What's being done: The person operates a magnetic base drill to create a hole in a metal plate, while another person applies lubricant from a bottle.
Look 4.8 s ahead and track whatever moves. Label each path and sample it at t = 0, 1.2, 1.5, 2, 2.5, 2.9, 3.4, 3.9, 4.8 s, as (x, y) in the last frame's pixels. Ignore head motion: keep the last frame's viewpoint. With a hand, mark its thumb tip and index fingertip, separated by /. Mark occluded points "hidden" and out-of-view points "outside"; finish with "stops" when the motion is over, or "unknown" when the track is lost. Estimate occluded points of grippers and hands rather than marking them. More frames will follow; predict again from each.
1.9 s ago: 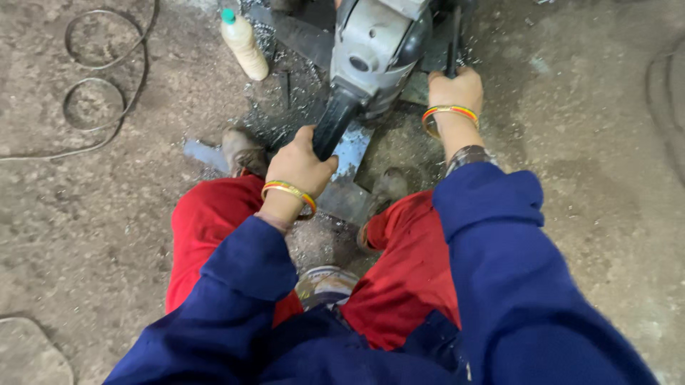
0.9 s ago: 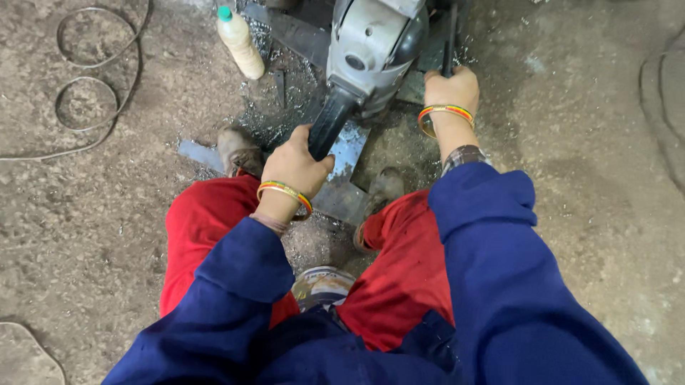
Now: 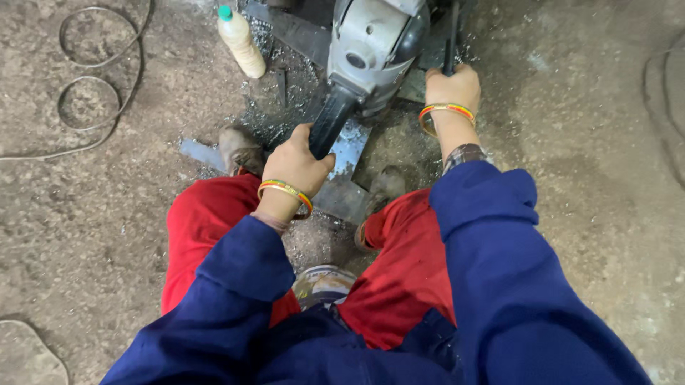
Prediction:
right hand: (436, 69)/(449, 72) (437, 71)/(446, 75) (439, 73)/(449, 77) (439, 74)/(444, 85) stops

